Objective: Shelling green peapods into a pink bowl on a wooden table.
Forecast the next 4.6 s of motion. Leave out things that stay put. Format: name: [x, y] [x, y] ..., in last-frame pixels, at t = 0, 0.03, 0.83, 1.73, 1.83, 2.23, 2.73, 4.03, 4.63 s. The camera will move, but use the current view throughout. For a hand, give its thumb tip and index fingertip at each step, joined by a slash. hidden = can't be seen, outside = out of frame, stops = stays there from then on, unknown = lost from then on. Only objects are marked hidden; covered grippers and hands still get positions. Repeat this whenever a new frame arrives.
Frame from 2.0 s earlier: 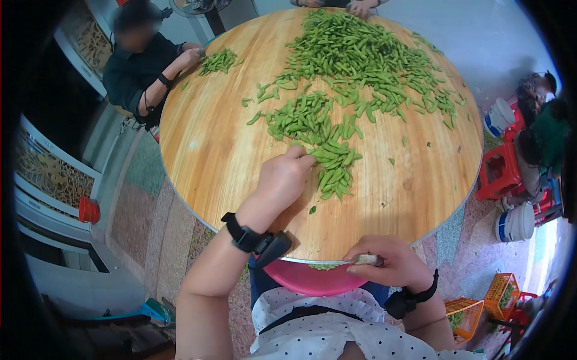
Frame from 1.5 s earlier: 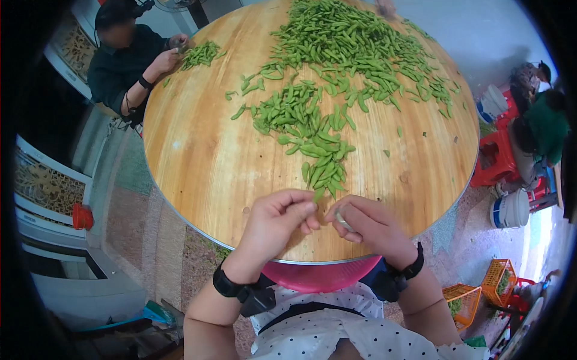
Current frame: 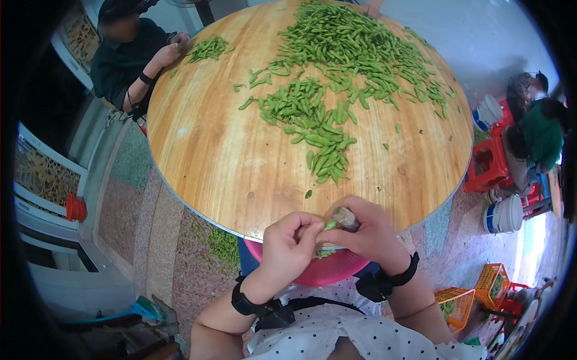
small tape-wrapped shelling blade: [345, 218] [343, 219] [330, 267] [416, 185] [437, 190] [470, 221] [474, 228] [339, 243] [336, 240]
slim green pea pod: [329, 225] [328, 226] [314, 276] [397, 188] [422, 194] [457, 221] hidden hidden hidden
short green pea pod: hidden hidden hidden [293, 198] [292, 203] [298, 209] [300, 215] [323, 233] [321, 232]
left hand: [318, 223]/[320, 227] [318, 226]/[321, 231] [241, 218]/[243, 211] [294, 203]/[294, 194] [294, 210]/[295, 201] [298, 215]/[300, 209] [299, 221]/[302, 214] [318, 241]/[320, 234] [318, 241]/[321, 232]
right hand: [330, 233]/[335, 219] [328, 236]/[333, 221] [327, 275]/[323, 267] [410, 193]/[411, 188] [433, 197]/[434, 194] [465, 225]/[465, 223] [466, 229]/[470, 231] [337, 233]/[329, 250] [336, 233]/[329, 245]

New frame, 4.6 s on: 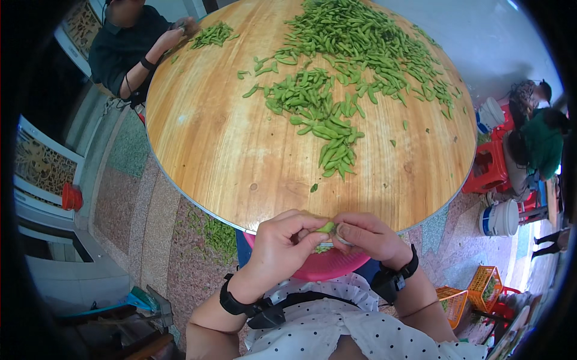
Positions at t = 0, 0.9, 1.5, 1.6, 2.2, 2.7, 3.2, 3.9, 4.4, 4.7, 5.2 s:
small tape-wrapped shelling blade: [342, 237] [343, 234] [341, 231] [353, 227] [343, 263] [378, 241] [385, 225] [343, 217] [342, 218] [341, 219] [346, 222]
green pea pod: hidden hidden hidden hidden hidden hidden [276, 143] [328, 208] [328, 212] [331, 210] [326, 211]
left hand: [323, 237]/[326, 227] [324, 234]/[327, 223] [319, 222]/[324, 222] [315, 226]/[319, 226] [237, 249]/[234, 242] [312, 146]/[310, 140] [276, 150]/[275, 148] [326, 221]/[326, 207] [330, 222]/[329, 211] stops
right hand: [343, 229]/[334, 242] [343, 226]/[336, 242] [333, 242]/[336, 235] [329, 245]/[336, 233] [332, 277]/[332, 264] [363, 255]/[366, 246] [368, 236]/[369, 229] [343, 208]/[345, 227] [344, 215]/[345, 229] [344, 218]/[339, 228] [347, 222]/[336, 223]

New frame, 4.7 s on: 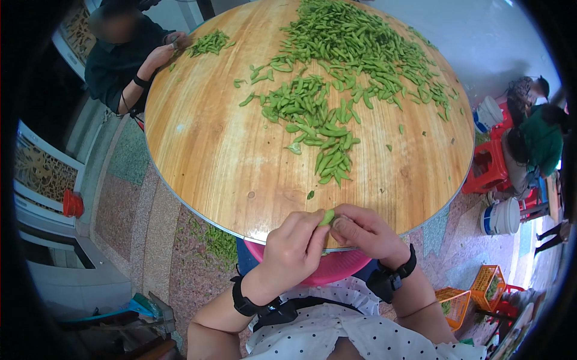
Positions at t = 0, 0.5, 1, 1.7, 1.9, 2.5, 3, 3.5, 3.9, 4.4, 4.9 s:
small tape-wrapped shelling blade: [337, 226] [342, 229] [348, 224] [349, 226] [349, 227] [350, 229] [344, 228] [340, 228] [342, 230] [346, 214] [330, 239]
green pea pod: [327, 217] [323, 218] [335, 220] [337, 215] [332, 215] [334, 218] [331, 223] [328, 219] [322, 224] [325, 234] [314, 236]
left hand: [327, 228]/[325, 216] [325, 231]/[326, 220] [329, 234]/[334, 215] [329, 211]/[328, 199] [323, 208]/[331, 203] [329, 229]/[329, 218] [329, 231]/[331, 220] [324, 219]/[329, 215] [315, 215]/[325, 223] [319, 234]/[318, 214] [308, 244]/[303, 220]
right hand: [340, 224]/[336, 234] [343, 229]/[332, 230] [339, 230]/[332, 231] [338, 225]/[340, 228] [338, 230]/[339, 234] [353, 220]/[340, 236] [345, 225]/[338, 239] [334, 234]/[330, 232] [335, 242]/[335, 234] [334, 224]/[338, 221] [322, 249]/[327, 238]

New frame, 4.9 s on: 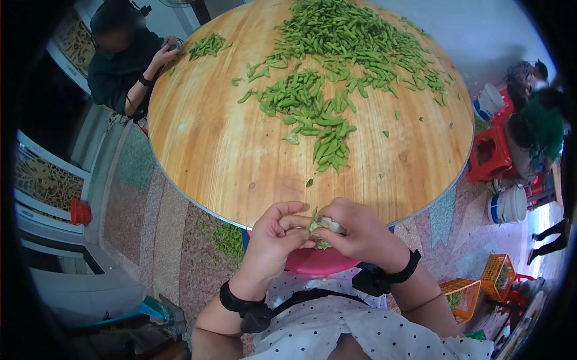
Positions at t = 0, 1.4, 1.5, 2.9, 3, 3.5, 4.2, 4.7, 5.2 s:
small tape-wrapped shelling blade: [330, 225] [330, 233] [331, 230] [346, 251] [346, 249] [372, 224] [373, 220] [371, 210] [352, 184]
pale split pod husk: [292, 139] [292, 139] [292, 139] [292, 139] [292, 139] [284, 145] [272, 154] [257, 155] [257, 155]
left hand: [308, 231]/[303, 208] [312, 234]/[305, 210] [314, 234]/[306, 212] [236, 199]/[233, 190] [283, 164]/[280, 157] [305, 147]/[306, 138] [273, 164]/[269, 160] [303, 141]/[302, 135] [323, 193]/[322, 175]
right hand: [322, 234]/[327, 224] [327, 241]/[328, 230] [327, 239]/[330, 231] [342, 259]/[344, 251] [343, 258]/[346, 249] [361, 234]/[364, 226] [360, 228]/[363, 221] [357, 219]/[359, 210] [336, 192]/[342, 196]

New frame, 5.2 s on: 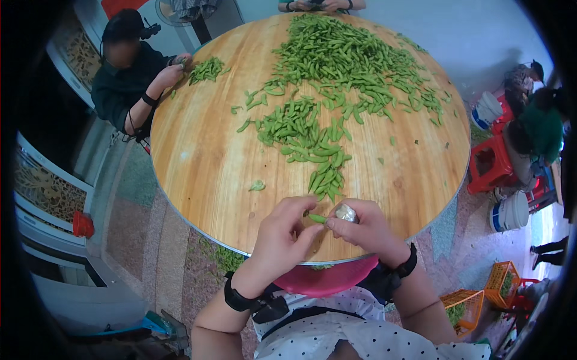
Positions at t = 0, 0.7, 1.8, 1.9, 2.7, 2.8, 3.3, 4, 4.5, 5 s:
small tape-wrapped shelling blade: [346, 213] [332, 239] [337, 229] [337, 229] [336, 226] [333, 229] [335, 234] [337, 231] [337, 228] [360, 216]
left hand: [318, 223]/[317, 206] [318, 238]/[319, 233] [323, 232]/[324, 225] [324, 231]/[325, 225] [321, 223]/[322, 223] [314, 218]/[319, 220] [322, 235]/[320, 230] [323, 235]/[322, 233] [321, 226]/[322, 225] [316, 230]/[318, 230]
right hand: [331, 222]/[336, 225] [335, 233]/[331, 242] [334, 233]/[333, 236] [334, 233]/[333, 235] [331, 232]/[334, 234] [329, 235]/[330, 235] [337, 232]/[334, 240] [332, 236]/[332, 238] [332, 234]/[332, 234] [344, 224]/[346, 218]

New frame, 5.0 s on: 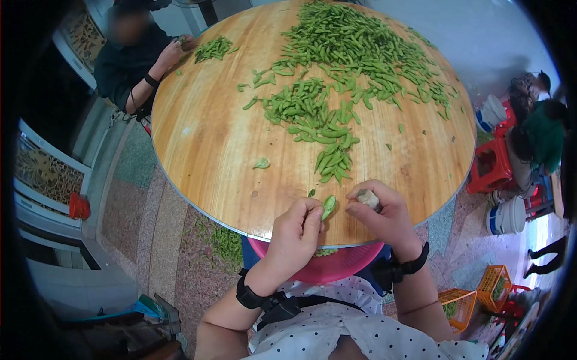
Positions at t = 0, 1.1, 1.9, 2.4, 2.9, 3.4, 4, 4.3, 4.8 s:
small tape-wrapped shelling blade: [368, 199] [355, 238] [384, 216] [340, 215] [343, 212] [344, 214] [362, 209] [347, 214] [341, 227]
green pea pod: [328, 207] [277, 240] hidden hidden hidden hidden hidden hidden hidden
green pea pod: hidden hidden hidden [330, 205] [329, 207] [334, 205] [328, 212] [330, 222] [321, 227]
left hand: [321, 212]/[324, 212] [273, 244]/[277, 233] [312, 149]/[311, 144] [327, 220]/[329, 207] [327, 221]/[328, 208] [325, 212]/[332, 210] [318, 212]/[322, 214] [324, 221]/[329, 221] [317, 234]/[318, 214]
right hand: [351, 206]/[353, 201] [341, 253]/[338, 246] [373, 224]/[369, 221] [344, 210]/[338, 221] [339, 216]/[334, 222] [337, 220]/[337, 218] [344, 217]/[347, 210] [339, 219]/[339, 214] [329, 238]/[326, 229]

